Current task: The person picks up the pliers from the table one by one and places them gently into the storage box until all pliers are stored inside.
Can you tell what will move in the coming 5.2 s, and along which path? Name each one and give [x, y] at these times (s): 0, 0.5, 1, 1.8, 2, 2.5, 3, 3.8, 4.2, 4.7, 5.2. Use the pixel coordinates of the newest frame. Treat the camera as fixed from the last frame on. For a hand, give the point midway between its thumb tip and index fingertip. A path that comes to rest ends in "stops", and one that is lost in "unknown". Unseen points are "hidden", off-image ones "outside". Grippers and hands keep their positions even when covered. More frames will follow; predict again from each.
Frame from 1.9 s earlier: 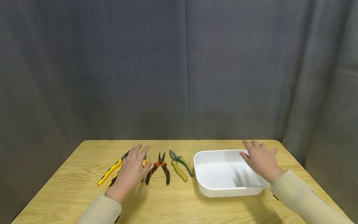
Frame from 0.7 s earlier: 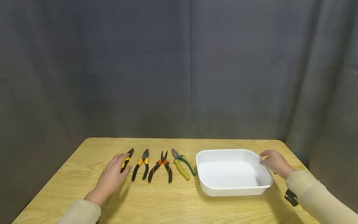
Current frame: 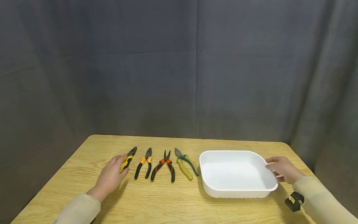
yellow and black combination pliers: [125, 162] [125, 162] [125, 162] [124, 161] [124, 160] [124, 159] [123, 159] [123, 159] [121, 160] [121, 155] [125, 155]

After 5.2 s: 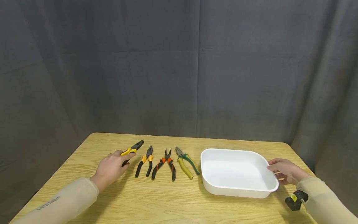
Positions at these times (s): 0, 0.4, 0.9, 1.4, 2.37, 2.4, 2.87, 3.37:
yellow and black combination pliers: [128, 152] [132, 152] [138, 152] [143, 151] [158, 154] [159, 154] [164, 155] hidden
left hand: [136, 156] [139, 156] [144, 157] [149, 156] [162, 159] [162, 159] [167, 160] unknown

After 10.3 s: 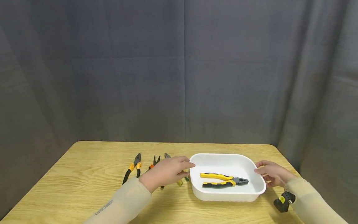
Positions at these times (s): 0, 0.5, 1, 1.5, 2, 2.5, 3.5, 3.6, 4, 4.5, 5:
orange and black combination pliers: [135, 167] [135, 167] [135, 167] [135, 167] [135, 167] [135, 167] [136, 161] stops
left hand: [191, 167] [178, 168] [166, 169] [157, 167] [147, 164] [145, 164] [144, 166] [144, 166] [144, 164] [145, 161] [145, 160]

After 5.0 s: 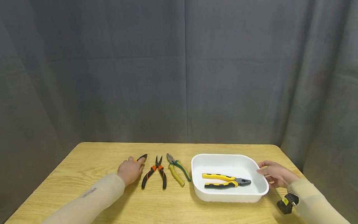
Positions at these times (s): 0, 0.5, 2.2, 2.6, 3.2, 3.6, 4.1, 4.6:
orange and black combination pliers: [138, 160] [137, 155] [139, 156] [143, 156] [151, 157] [156, 158] [163, 157] [167, 158]
left hand: [147, 160] [147, 155] [149, 158] [153, 160] [158, 160] [163, 160] [168, 161] [172, 162]

